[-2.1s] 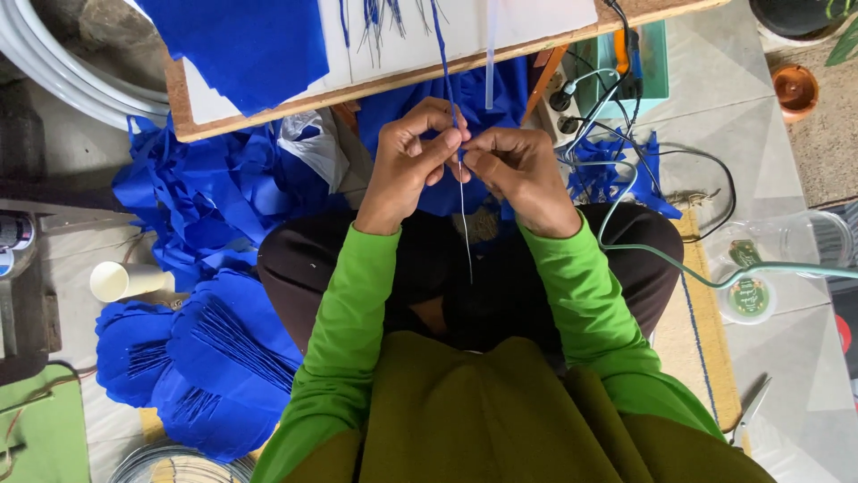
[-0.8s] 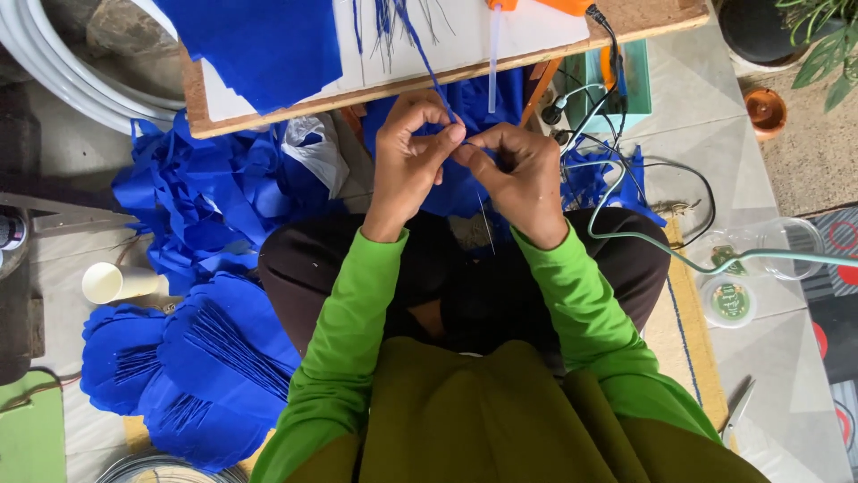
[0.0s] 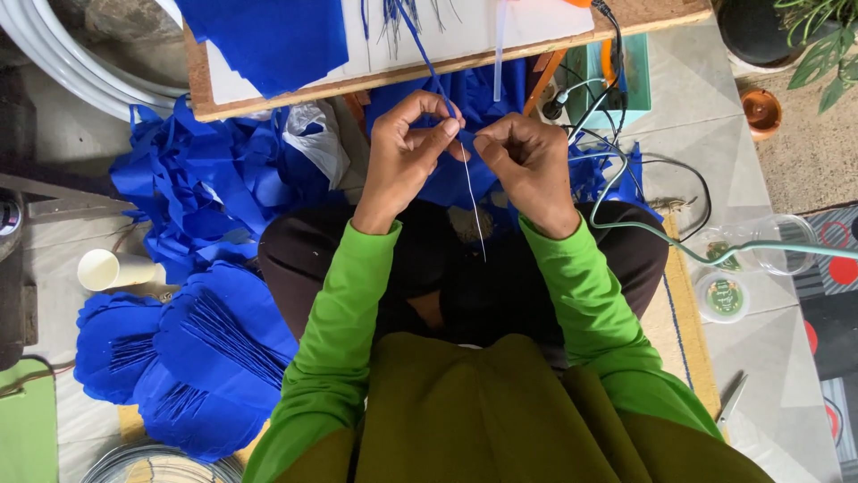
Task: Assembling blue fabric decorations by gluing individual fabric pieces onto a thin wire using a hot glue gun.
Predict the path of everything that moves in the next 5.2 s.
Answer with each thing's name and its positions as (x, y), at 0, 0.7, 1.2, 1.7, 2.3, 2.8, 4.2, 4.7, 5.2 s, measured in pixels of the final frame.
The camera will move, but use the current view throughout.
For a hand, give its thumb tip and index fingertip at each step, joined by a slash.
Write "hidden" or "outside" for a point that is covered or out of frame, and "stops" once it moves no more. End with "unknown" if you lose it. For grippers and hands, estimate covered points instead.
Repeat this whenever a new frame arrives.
thin wire partly wrapped in blue: (452, 115) (410, 90) (412, 83) (426, 81) (430, 82) stops
orange hot glue gun: (574, 3) outside (625, 47) (534, 154) (529, 156) (534, 160) (539, 163) stops
narrow blue fabric strip: (468, 138) (441, 119) (440, 110) (455, 110) stops
left hand: (454, 118)/(453, 120) (418, 107)/(416, 99) (421, 97)/(416, 81) (434, 98)/(428, 84) (439, 99)/(432, 87) stops
right hand: (487, 135)/(477, 143) outside/(583, 0) (594, 100)/(588, 67) (529, 186)/(534, 175) (521, 187)/(537, 173) (524, 191)/(543, 178) (526, 194)/(542, 181) (525, 195)/(547, 175) (537, 165)/(555, 142)

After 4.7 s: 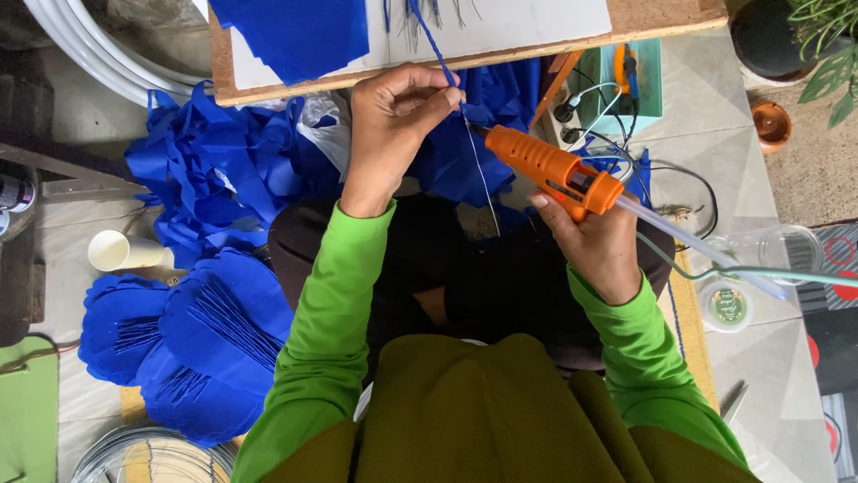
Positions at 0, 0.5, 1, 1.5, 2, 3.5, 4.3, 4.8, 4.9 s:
thin wire partly wrapped in blue: (450, 81) (450, 81) (452, 102) (431, 100) (440, 101) (460, 108) (463, 111) stops
orange hot glue gun: (552, 169) (559, 167) (600, 39) (572, 12) hidden (511, 57) stops
narrow blue fabric strip: (477, 114) (475, 115) (475, 137) (458, 132) (467, 133) (474, 141) (480, 143) stops
left hand: (459, 99)/(453, 87) (454, 102)/(454, 87) (456, 120)/(457, 112) (435, 116)/(434, 105) (447, 117)/(442, 105) (462, 126)/(458, 119) (471, 129)/(460, 116) (471, 131)/(459, 130) (472, 129)/(459, 128)
right hand: (536, 200)/(559, 182) (550, 170)/(569, 149) (604, 61)/(635, 11) (598, 21)/outside unknown

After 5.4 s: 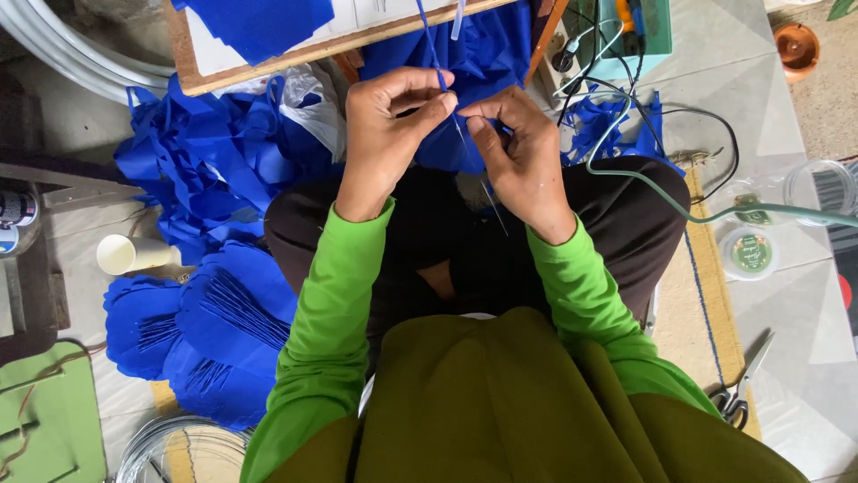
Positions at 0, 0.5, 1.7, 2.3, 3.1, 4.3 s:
thin wire partly wrapped in blue: (442, 83) (436, 84) (453, 93) stops
narrow blue fabric strip: (464, 119) (461, 117) (472, 132) (486, 138) (484, 133) (486, 130)
left hand: (455, 103)/(448, 81) (453, 93)/(435, 97) (461, 108)/(455, 98) (469, 97)/(453, 94) (462, 97)/(464, 84) (466, 104)/(456, 97)
right hand: (471, 121)/(463, 116) (470, 127)/(464, 119) (479, 137)/(466, 135) (473, 148)/(477, 132) (469, 146)/(474, 132) (482, 141)/(483, 125)

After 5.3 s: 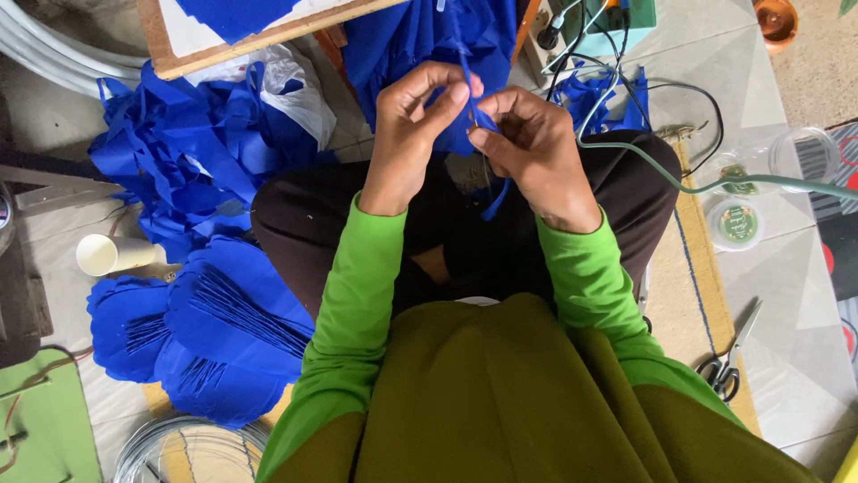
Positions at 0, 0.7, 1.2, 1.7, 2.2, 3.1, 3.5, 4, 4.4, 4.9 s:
thin wire partly wrapped in blue: (468, 81) (463, 87) (450, 85) (456, 86) (451, 107) (444, 98) (447, 99) (452, 111) (441, 119) (447, 111)
narrow blue fabric strip: (487, 125) (474, 137) (475, 130) (491, 134) (468, 141) (478, 141) (479, 139) (474, 147) (457, 149) (476, 148)
left hand: (470, 91)/(476, 92) (465, 97)/(463, 100) (461, 102)/(451, 106) (466, 100)/(456, 108) (467, 132)/(464, 140) (458, 112)/(444, 125) (459, 110)/(447, 123) (464, 136)/(458, 137) (452, 134)/(442, 143) (459, 122)/(449, 128)
right hand: (470, 136)/(476, 118) (473, 134)/(474, 136) (477, 130)/(476, 132) (476, 136)/(479, 126) (466, 143)/(467, 150) (464, 148)/(468, 133) (465, 146)/(468, 130) (465, 157)/(462, 146) (465, 152)/(461, 155) (465, 153)/(469, 137)

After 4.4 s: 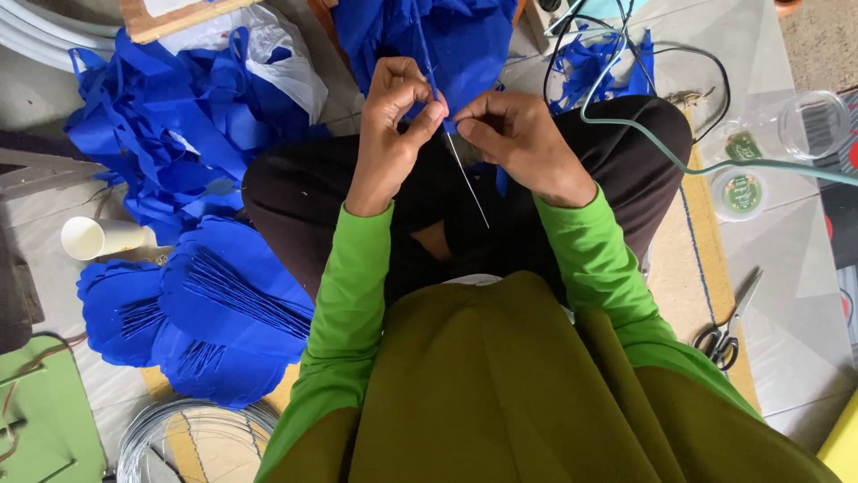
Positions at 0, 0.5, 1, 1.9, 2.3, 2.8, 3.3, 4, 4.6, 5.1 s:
thin wire partly wrapped in blue: (436, 94) (443, 85) (439, 78) (445, 87) (434, 86) (440, 76) (440, 92) (438, 78) (436, 85) (437, 75)
narrow blue fabric strip: (453, 126) (474, 125) (481, 119) (460, 114) (454, 117) (473, 116) (454, 118) (469, 117) (451, 112) (472, 117)
left hand: (448, 110)/(438, 120) (456, 97)/(445, 103) (458, 100)/(447, 71) (444, 102)/(447, 92) (442, 94)/(436, 99) (447, 85)/(439, 85) (446, 106)/(455, 103) (451, 91)/(437, 94) (444, 99)/(451, 96) (452, 84)/(438, 89)
right hand: (462, 130)/(458, 133) (462, 130)/(467, 114) (467, 128)/(476, 119) (457, 124)/(464, 124) (465, 122)/(452, 115) (452, 122)/(460, 112) (457, 123)/(453, 123) (445, 121)/(454, 106) (457, 115)/(455, 117) (448, 121)/(454, 105)

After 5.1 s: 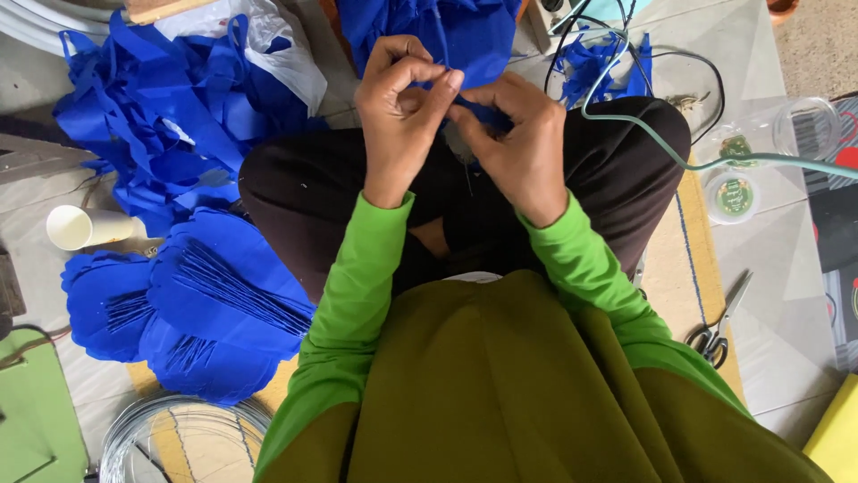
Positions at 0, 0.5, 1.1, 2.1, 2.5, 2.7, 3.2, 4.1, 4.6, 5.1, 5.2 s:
thin wire partly wrapped in blue: (448, 67) (452, 73) (455, 62) (447, 56) (451, 52) (425, 39) (358, 24) outside outside stops
orange hot glue gun: hidden hidden hidden hidden hidden hidden outside (569, 83) (564, 82) (566, 89) (568, 89)
narrow blue fabric strip: (483, 111) (464, 99) (484, 106) (481, 93) (491, 89) (465, 80) (396, 73) (432, 21) (438, 20) stops
left hand: (463, 77)/(448, 81) (456, 85)/(464, 84) (467, 74)/(457, 77) (460, 70)/(451, 69) (464, 71)/(461, 58) (440, 57)/(435, 47) (376, 43)/(368, 29) outside (432, 7)/outside stops
right hand: (458, 114)/(465, 98) (469, 103)/(462, 105) (464, 104)/(473, 99) (465, 97)/(471, 88) (471, 87)/(475, 89) (475, 56)/(485, 49) outside (550, 126)/(554, 107) (541, 120)/(554, 108) (544, 127)/(560, 114) (546, 128)/(561, 116)

